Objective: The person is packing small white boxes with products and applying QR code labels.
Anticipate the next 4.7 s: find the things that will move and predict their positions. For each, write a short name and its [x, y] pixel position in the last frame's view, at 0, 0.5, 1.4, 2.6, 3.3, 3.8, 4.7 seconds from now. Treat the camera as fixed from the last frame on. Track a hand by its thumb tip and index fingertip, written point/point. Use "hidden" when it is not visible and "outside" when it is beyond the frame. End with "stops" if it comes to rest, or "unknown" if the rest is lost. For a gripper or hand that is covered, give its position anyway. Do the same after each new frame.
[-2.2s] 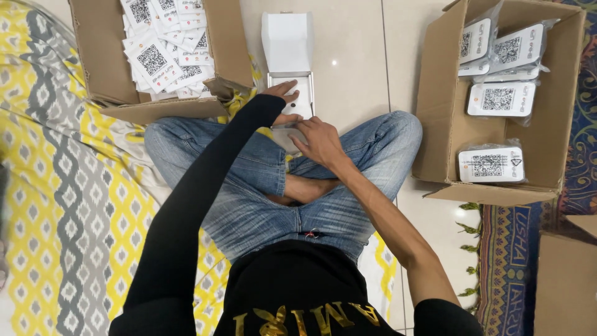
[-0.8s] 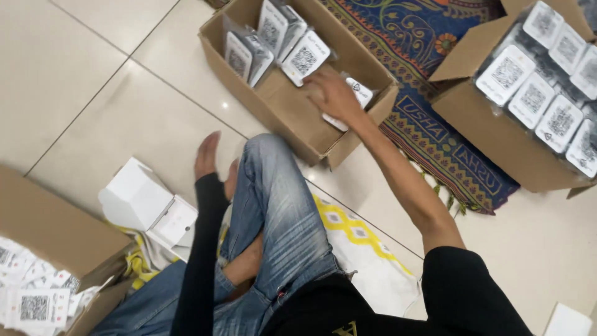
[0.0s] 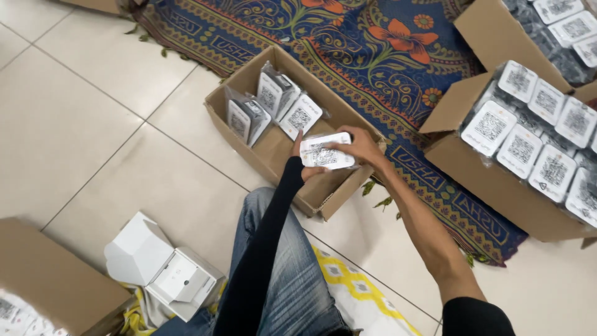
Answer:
small white product box: [177, 275] [177, 275] [177, 275] [177, 275] [177, 275] [177, 275] [161, 289]
plastic-wrapped white QR device: [326, 151] [245, 327] [176, 283] [144, 290] [144, 290] hidden hidden
white QR code label: outside outside outside outside outside [165, 278] [161, 287]
left hand: [323, 172]/[296, 135] [239, 309]/[233, 290] [190, 314]/[161, 290] outside outside [159, 288]/[161, 292] [150, 295]/[119, 280]
right hand: [327, 153]/[334, 141] [235, 313]/[221, 293] [202, 298]/[181, 259] outside outside [168, 274]/[180, 263] [168, 266]/[143, 257]

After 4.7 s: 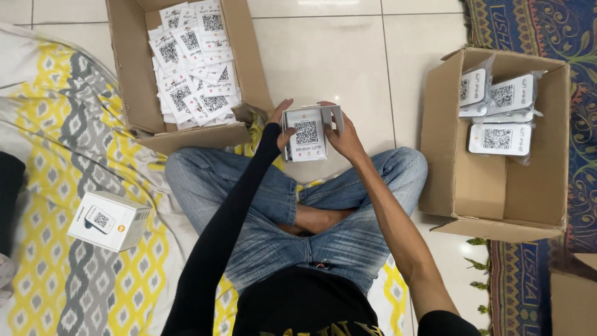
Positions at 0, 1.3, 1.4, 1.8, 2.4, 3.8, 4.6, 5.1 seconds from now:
small white product box: [307, 135] [301, 138] [300, 136] [303, 134] [304, 116] hidden hidden hidden
small white product box: [107, 221] [107, 221] [107, 221] [107, 221] [107, 221] [131, 200] [190, 202] [324, 131]
left hand: [295, 132]/[291, 102] [275, 155]/[293, 136] [270, 159]/[287, 137] [295, 170]/[287, 150] [295, 156]/[294, 126] [100, 203]/[75, 198] [171, 231]/[162, 207] [315, 147]/[304, 140]
right hand: [326, 126]/[321, 104] [347, 158]/[317, 132] [341, 152]/[324, 126] [319, 166]/[327, 141] [320, 155]/[316, 147] [156, 219]/[157, 189] [204, 216]/[194, 184] [339, 143]/[348, 128]

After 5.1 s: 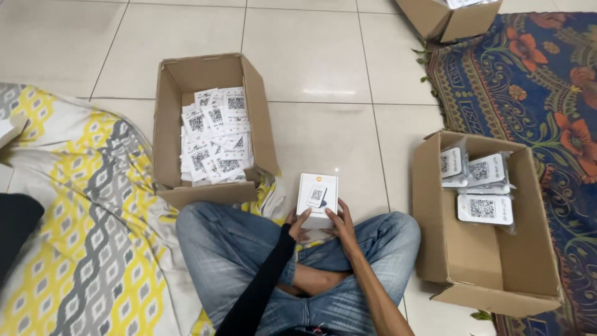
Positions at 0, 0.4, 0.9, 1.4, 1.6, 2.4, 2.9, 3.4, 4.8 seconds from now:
small white product box: [317, 199] [310, 200] [318, 206] [310, 197] [307, 199] [305, 204] [304, 199] [308, 199] [311, 195]
left hand: [308, 213]/[299, 207] [314, 245]/[320, 205] [324, 219]/[323, 215] [309, 172]/[317, 156] [304, 224]/[308, 212] [302, 217]/[304, 206] [304, 216]/[311, 199] [305, 213]/[313, 201] [380, 196]/[381, 170]
right hand: [330, 210]/[338, 196] [328, 210]/[330, 205] [317, 257]/[313, 237] [310, 243]/[305, 220] [311, 243]/[308, 226] [315, 243]/[311, 226] [310, 241]/[307, 226] [307, 239]/[308, 219] [436, 178]/[449, 163]

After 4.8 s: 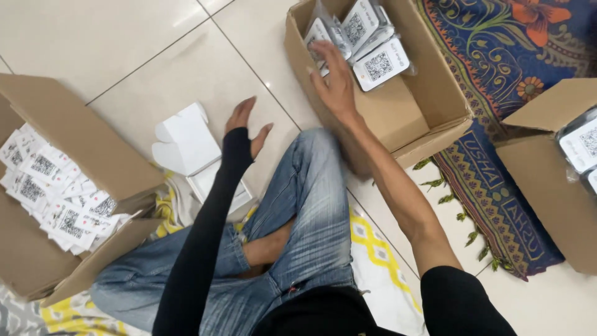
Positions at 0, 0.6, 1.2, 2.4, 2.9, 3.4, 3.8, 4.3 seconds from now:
plastic-wrapped white QR device: [322, 45] [346, 106] [269, 252] [212, 179] [204, 171] [171, 174] stops
white QR code label: hidden hidden hidden [69, 223] [69, 223] [69, 223] [83, 212] [203, 189]
left hand: [269, 128]/[252, 99] [325, 109]/[326, 93] [252, 237]/[254, 226] [222, 206]/[202, 174] [218, 198]/[208, 170] [96, 188]/[77, 178] [78, 215]/[72, 213] [200, 201]/[199, 199]
right hand: [312, 72]/[313, 46] [347, 104]/[355, 95] [277, 240]/[274, 209] [235, 195]/[227, 158] [235, 180]/[223, 172] [94, 201]/[91, 198] [94, 212]/[87, 207] [212, 178]/[212, 173]

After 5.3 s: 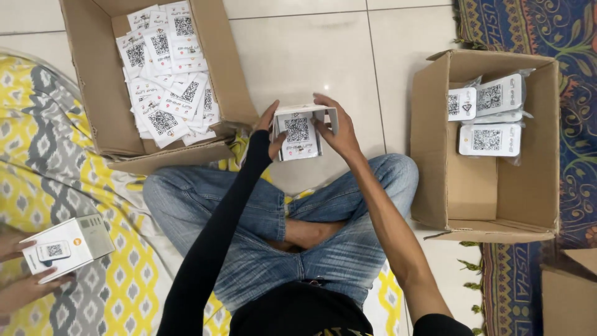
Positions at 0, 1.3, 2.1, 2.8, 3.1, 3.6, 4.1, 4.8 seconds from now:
small white product box: [300, 132] [304, 143] [306, 144] [305, 127] [311, 73] hidden hidden hidden
small white product box: [65, 248] [65, 248] [65, 248] [65, 248] [65, 248] [65, 248] [46, 272] [120, 253]
left hand: [286, 133]/[276, 101] [272, 162]/[291, 139] [293, 173]/[285, 149] [295, 162]/[294, 142] [297, 134]/[295, 111] [295, 184]/[298, 171] [103, 240]/[67, 230] [131, 257]/[131, 249]
right hand: [317, 122]/[320, 93] [344, 168]/[323, 135] [320, 176]/[329, 144] [316, 167]/[309, 158] [306, 134]/[307, 102] [299, 180]/[291, 150] [176, 207]/[165, 177] [138, 259]/[142, 227]

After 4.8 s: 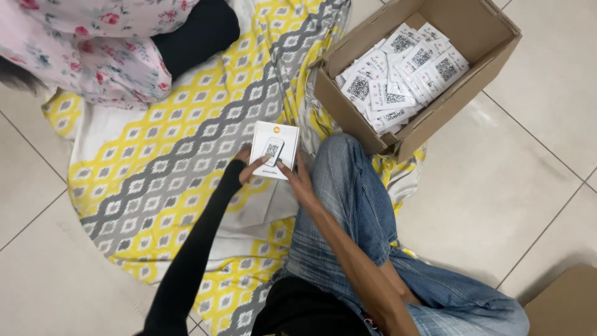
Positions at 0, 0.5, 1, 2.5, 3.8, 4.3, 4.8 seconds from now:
small white product box: [274, 151] [428, 225] [457, 228] [467, 228] [446, 216] [448, 222] [449, 222]
left hand: [266, 159]/[262, 153] [401, 240]/[401, 193] [436, 255]/[465, 220] [503, 207]/[508, 196] [413, 219]/[438, 216] [413, 229]/[441, 217] [427, 225]/[462, 203]
right hand: [280, 166]/[292, 149] [422, 251]/[445, 235] [458, 245]/[459, 236] [419, 253]/[436, 236] [413, 252]/[426, 238] [411, 254]/[425, 240] [440, 239]/[471, 209]

